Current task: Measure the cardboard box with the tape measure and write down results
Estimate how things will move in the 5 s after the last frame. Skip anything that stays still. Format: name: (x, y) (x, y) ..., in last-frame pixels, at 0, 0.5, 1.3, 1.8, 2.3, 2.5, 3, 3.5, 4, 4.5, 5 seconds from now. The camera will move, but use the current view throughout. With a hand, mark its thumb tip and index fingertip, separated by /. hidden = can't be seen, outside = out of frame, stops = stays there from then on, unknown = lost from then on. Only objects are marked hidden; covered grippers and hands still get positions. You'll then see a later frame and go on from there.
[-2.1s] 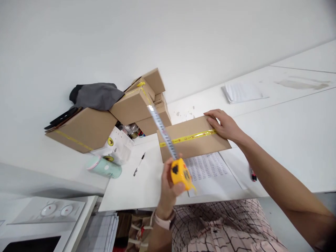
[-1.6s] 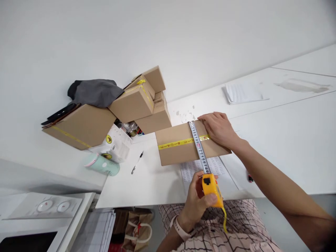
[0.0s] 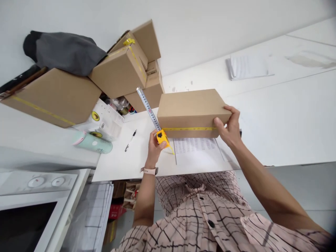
cardboard box with yellow tape stripe: (192, 113) (194, 110) (194, 110) (199, 114) (204, 112) stops
yellow tape measure: (162, 139) (185, 176) (178, 111) (186, 107) (194, 105) (191, 104) stops
red and black pen: (240, 133) (240, 133) (240, 133) (240, 133) (240, 133) (240, 133) (248, 138) (210, 155) (201, 158) (200, 159) (197, 161)
printed paper sheet: (197, 150) (197, 150) (198, 148) (204, 153) (207, 154) (209, 151) stops
left hand: (167, 141)/(159, 131) (189, 191)/(191, 163) (181, 121)/(182, 103) (195, 127)/(191, 104) (206, 124)/(200, 99) (208, 134)/(205, 118) (195, 174)/(197, 172) (197, 174)/(198, 169) (195, 175)/(197, 172) stops
right hand: (214, 119)/(223, 106) (242, 129)/(228, 120) (200, 163)/(196, 153) (211, 166)/(204, 158) (215, 169)/(208, 162) (234, 154)/(232, 152) (244, 139)/(243, 138) (210, 152)/(209, 160) (193, 156)/(193, 156) (191, 159)/(197, 164) (191, 160)/(197, 166)

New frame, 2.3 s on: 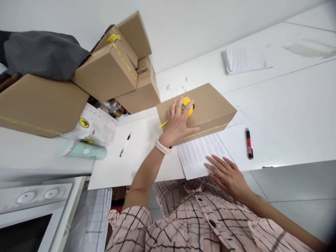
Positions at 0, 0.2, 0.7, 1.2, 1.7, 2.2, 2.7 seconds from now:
red and black pen: (249, 143) (249, 143) (242, 139) (189, 165) (173, 167) (166, 167) (163, 168)
left hand: (200, 127)/(193, 100) (202, 139)/(199, 122) (192, 178)/(194, 176) (194, 179)/(195, 173) (192, 179)/(193, 176) stops
right hand: (211, 173)/(204, 165) (230, 157)/(229, 154) (241, 138)/(240, 138) (206, 158)/(205, 165) (189, 160)/(189, 160) (187, 164)/(193, 168) (187, 165)/(194, 170)

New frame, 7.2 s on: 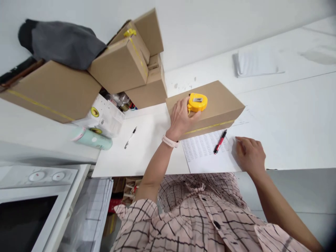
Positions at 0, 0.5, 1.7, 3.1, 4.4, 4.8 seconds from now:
cardboard box with yellow tape stripe: (207, 109) (207, 109) (207, 109) (207, 109) hidden (198, 109)
yellow tape measure: (197, 102) (202, 103) (146, 118) (210, 160) (167, 147) (158, 122)
left hand: (199, 111)/(193, 97) (210, 111)/(199, 91) (143, 115)/(144, 109) (217, 170)/(216, 144) (170, 150)/(165, 135) (158, 123)/(159, 110)
right hand: (238, 143)/(235, 138) (242, 142)/(236, 139) (239, 82)/(241, 77) (195, 89)/(195, 92) unknown

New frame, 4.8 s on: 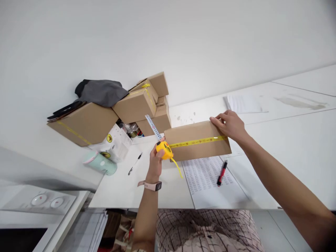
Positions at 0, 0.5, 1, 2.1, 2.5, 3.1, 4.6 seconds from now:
cardboard box with yellow tape stripe: (197, 141) (189, 135) (189, 136) (199, 150) (198, 141) stops
yellow tape measure: (164, 150) (201, 167) (207, 169) (200, 210) (210, 219) (181, 152) (186, 141)
red and black pen: (222, 173) (222, 173) (222, 173) (222, 173) (222, 173) (222, 173) (237, 171)
left hand: (164, 152)/(165, 141) (207, 174)/(204, 154) (217, 179)/(208, 158) (210, 229)/(201, 193) (221, 242)/(214, 200) (187, 164)/(184, 150) (198, 179)/(199, 170)
right hand: (211, 118)/(213, 122) (195, 113)/(195, 120) (188, 116)/(194, 121) (207, 159)/(206, 151) (228, 166)/(225, 168) (214, 181)/(217, 180) (243, 188)/(251, 196)

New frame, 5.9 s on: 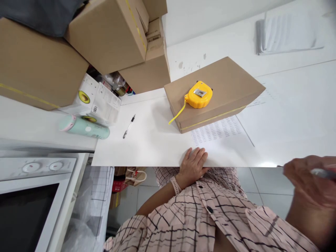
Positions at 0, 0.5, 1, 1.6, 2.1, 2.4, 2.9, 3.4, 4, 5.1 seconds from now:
red and black pen: hidden hidden (314, 164) (226, 144) (220, 144) (217, 145) (216, 145) (218, 144) stops

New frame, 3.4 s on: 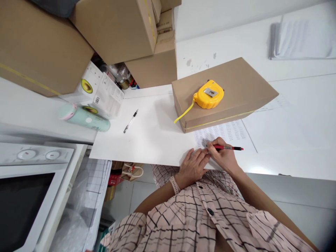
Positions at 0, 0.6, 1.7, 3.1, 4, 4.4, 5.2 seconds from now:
yellow tape measure: (209, 94) (209, 94) (209, 94) (205, 101) (219, 115) (181, 109) (163, 99)
red and black pen: (225, 147) (225, 147) (226, 147) (252, 144) stops
left hand: (210, 170)/(209, 155) (210, 170)/(209, 154) (209, 170)/(209, 155) (216, 113)/(198, 85) (235, 126)/(219, 97) (186, 116)/(176, 94) (163, 93)/(164, 97)
right hand: (207, 143)/(213, 149) (208, 142)/(213, 149) (209, 142)/(214, 148) (259, 144)/(256, 132) (287, 101)/(240, 100) (312, 68)/(315, 68) (258, 73)/(253, 82)

